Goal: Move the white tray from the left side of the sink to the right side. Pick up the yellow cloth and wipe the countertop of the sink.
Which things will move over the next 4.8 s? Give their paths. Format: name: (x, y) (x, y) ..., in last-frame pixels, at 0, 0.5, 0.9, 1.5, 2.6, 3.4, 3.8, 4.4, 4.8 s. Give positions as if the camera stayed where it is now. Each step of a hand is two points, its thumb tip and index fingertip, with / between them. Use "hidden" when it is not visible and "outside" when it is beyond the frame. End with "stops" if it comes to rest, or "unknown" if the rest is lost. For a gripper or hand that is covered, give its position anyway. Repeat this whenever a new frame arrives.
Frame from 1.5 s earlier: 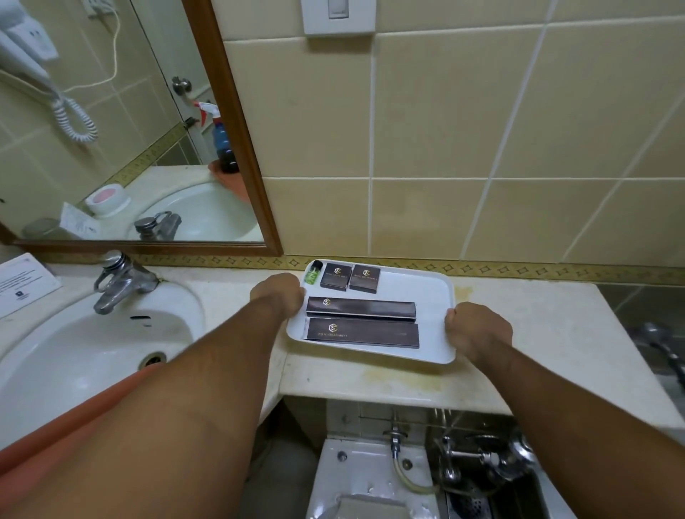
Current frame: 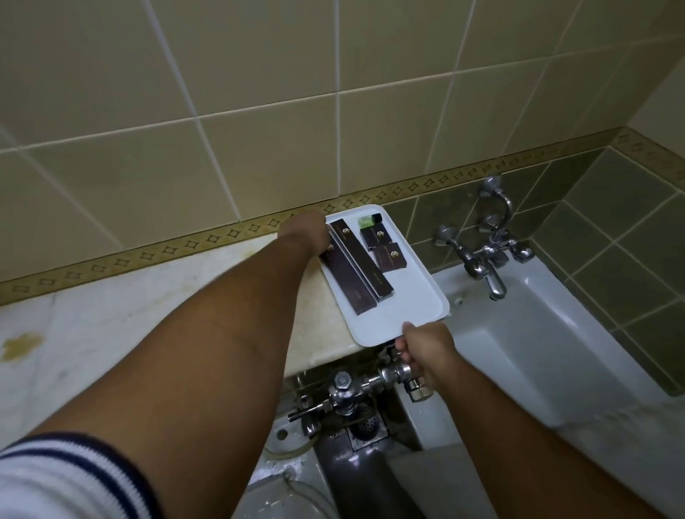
white tray with toiletries: (380, 274) (386, 253) stops
yellow cloth: hidden outside outside outside (186, 327) (172, 301) (197, 346) (192, 301) (244, 317)
left hand: (325, 228)/(318, 232) (43, 428)/(50, 389) outside outside (100, 364)/(70, 334) (104, 368)/(79, 334) (103, 368)/(78, 334) (98, 369)/(79, 335) (97, 368)/(78, 333)
right hand: (408, 331)/(399, 346) (157, 386)/(168, 399) outside outside (208, 326)/(207, 288) (184, 303)/(183, 284) (221, 358)/(197, 345) (202, 302)/(196, 277) (245, 311)/(252, 283)

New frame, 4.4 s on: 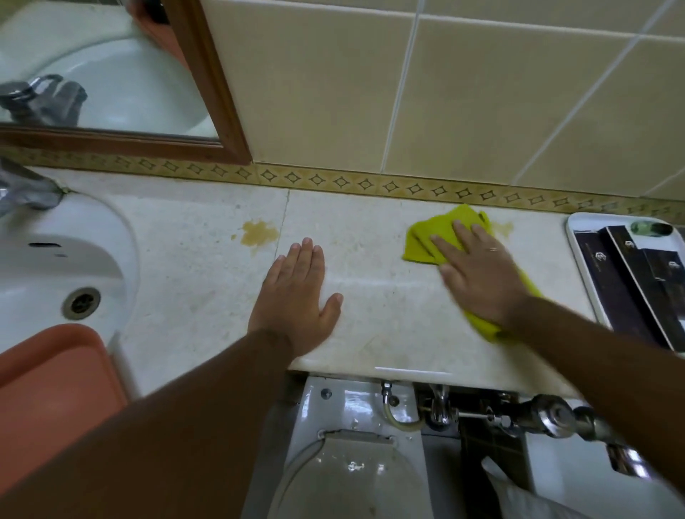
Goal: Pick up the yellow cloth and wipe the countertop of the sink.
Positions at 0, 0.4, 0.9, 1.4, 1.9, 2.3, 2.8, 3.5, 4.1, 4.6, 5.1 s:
yellow cloth: (469, 268) (520, 310) (527, 271) (514, 262) (505, 268) (513, 275) (422, 258) (277, 317) (291, 303) (259, 264) (268, 282)
left hand: (336, 292)/(316, 247) (337, 291)/(317, 244) (370, 267)/(341, 222) (374, 268)/(343, 224) (373, 265)/(343, 222) (371, 264)/(342, 220) (189, 194)/(152, 178) (189, 205)/(163, 184) (191, 206)/(167, 185) (177, 203)/(152, 180) (175, 202)/(154, 180)
right hand: (442, 263)/(436, 230) (490, 294)/(497, 264) (513, 242)/(540, 231) (475, 243)/(495, 218) (475, 246)/(491, 220) (491, 251)/(503, 225) (406, 243)/(403, 215) (275, 358)/(251, 325) (292, 327)/(268, 298) (255, 269)/(245, 239) (284, 307)/(250, 295)

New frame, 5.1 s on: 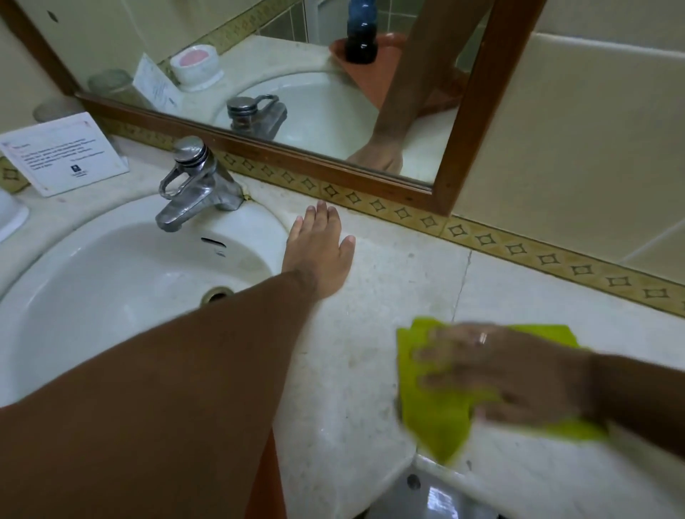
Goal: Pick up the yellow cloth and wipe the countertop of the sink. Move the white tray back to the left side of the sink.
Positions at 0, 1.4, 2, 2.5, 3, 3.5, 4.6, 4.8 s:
yellow cloth: (482, 380) (543, 365) (498, 411) (548, 417) (560, 416) (530, 340) (357, 256) (357, 256)
left hand: (347, 235)/(329, 206) (440, 296)/(410, 254) (436, 294)/(412, 252) (433, 295)/(410, 254) (596, 373)/(500, 352) (514, 310)/(491, 313) outside outside
right hand: (465, 404)/(418, 370) (543, 343)/(557, 304) (496, 432)/(475, 376) (552, 445)/(520, 385) outside (658, 383)/(648, 391) outside outside

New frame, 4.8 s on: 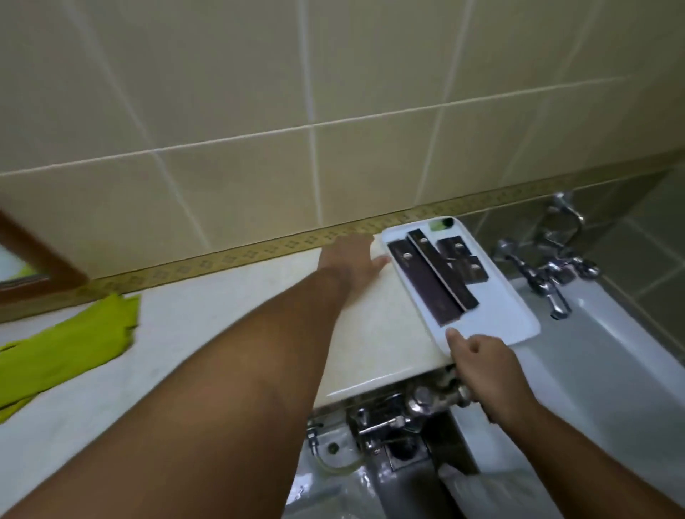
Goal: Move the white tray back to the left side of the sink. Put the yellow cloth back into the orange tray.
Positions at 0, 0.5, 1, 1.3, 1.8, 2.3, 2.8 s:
white tray with toiletries: (458, 284) (439, 295) (351, 305) (279, 303) (281, 301) (296, 298) (296, 298)
yellow cloth: (64, 351) (64, 351) (64, 351) (64, 351) (64, 351) (96, 339) (125, 326)
left hand: (387, 256)/(369, 240) (388, 235)/(377, 244) (262, 321)/(267, 337) (170, 372)/(179, 384) (157, 371)/(173, 373) outside (12, 348)/(7, 362)
right hand: (452, 326)/(460, 366) (497, 345)/(491, 363) (442, 303)/(456, 324) (339, 276)/(348, 290) (336, 280)/(334, 289) (170, 278)/(191, 294) (102, 314)/(110, 314)

